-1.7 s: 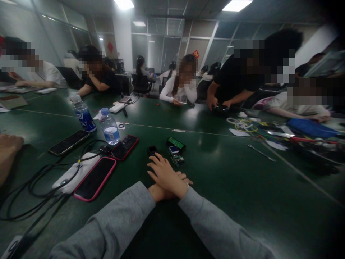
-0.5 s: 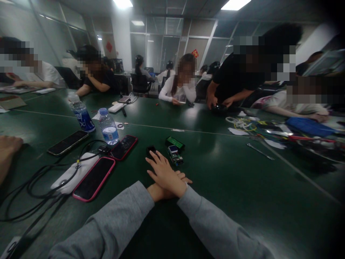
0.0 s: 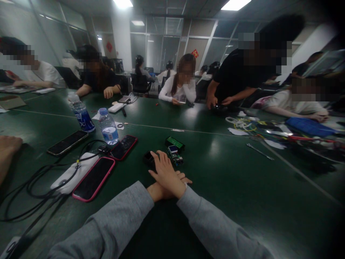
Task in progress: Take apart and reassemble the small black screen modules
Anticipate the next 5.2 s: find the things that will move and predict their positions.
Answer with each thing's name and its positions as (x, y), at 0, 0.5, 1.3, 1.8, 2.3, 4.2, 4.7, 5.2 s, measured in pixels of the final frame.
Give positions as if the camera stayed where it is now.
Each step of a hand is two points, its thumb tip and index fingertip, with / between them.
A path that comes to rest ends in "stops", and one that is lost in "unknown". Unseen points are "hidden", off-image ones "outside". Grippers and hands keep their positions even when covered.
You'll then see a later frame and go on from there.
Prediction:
circuit board with small screen: (176, 155) (176, 155) (188, 162) hidden hidden hidden hidden hidden
left hand: (184, 190)/(191, 182) (185, 190)/(191, 182) (186, 188)/(190, 184) (186, 187)/(192, 183) (195, 218)/(201, 217) (200, 231)/(211, 228) (201, 230)/(211, 227) (201, 218)/(212, 211)
right hand: (151, 170)/(151, 153) (150, 167)/(151, 153) (194, 170)/(189, 160) unknown

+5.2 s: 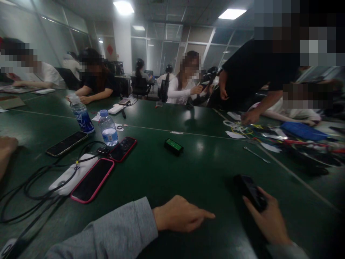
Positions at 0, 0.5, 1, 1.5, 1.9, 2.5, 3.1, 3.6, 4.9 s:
black keypad front shell: hidden (159, 160) (159, 159) (160, 159) (160, 160) (160, 159) (161, 159) (161, 159) (158, 151)
black keypad front shell: (174, 147) (174, 147) (172, 145) (174, 154) stops
circuit board with small screen: (174, 145) (174, 145) (173, 143) (175, 152) (174, 152) (176, 152) hidden hidden hidden
left hand: (200, 220)/(211, 212) (162, 156)/(162, 149) (164, 158)/(161, 147) (164, 157)/(162, 148) (164, 157)/(162, 148) (163, 157)/(162, 148) (164, 157)/(162, 148) (164, 157)/(162, 148) (158, 156)/(155, 147)

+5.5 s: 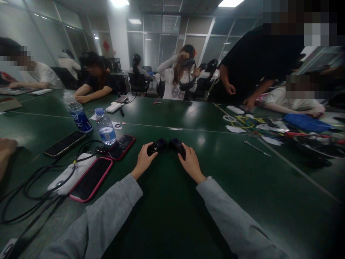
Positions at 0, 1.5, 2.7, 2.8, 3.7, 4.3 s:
black keypad front shell: (156, 147) (161, 155) (155, 143) (148, 140) (154, 147) (155, 148)
black keypad front shell: (177, 147) (180, 152) (183, 147) (183, 147) (189, 146) (209, 140)
left hand: (156, 153)/(153, 143) (162, 162)/(161, 148) (156, 150)/(150, 138) (151, 146)/(144, 135) (155, 153)/(152, 144) (155, 155)/(153, 144)
right hand: (180, 154)/(183, 144) (182, 157)/(181, 146) (183, 154)/(189, 143) (183, 154)/(188, 143) (189, 152)/(195, 144) (202, 147)/(215, 140)

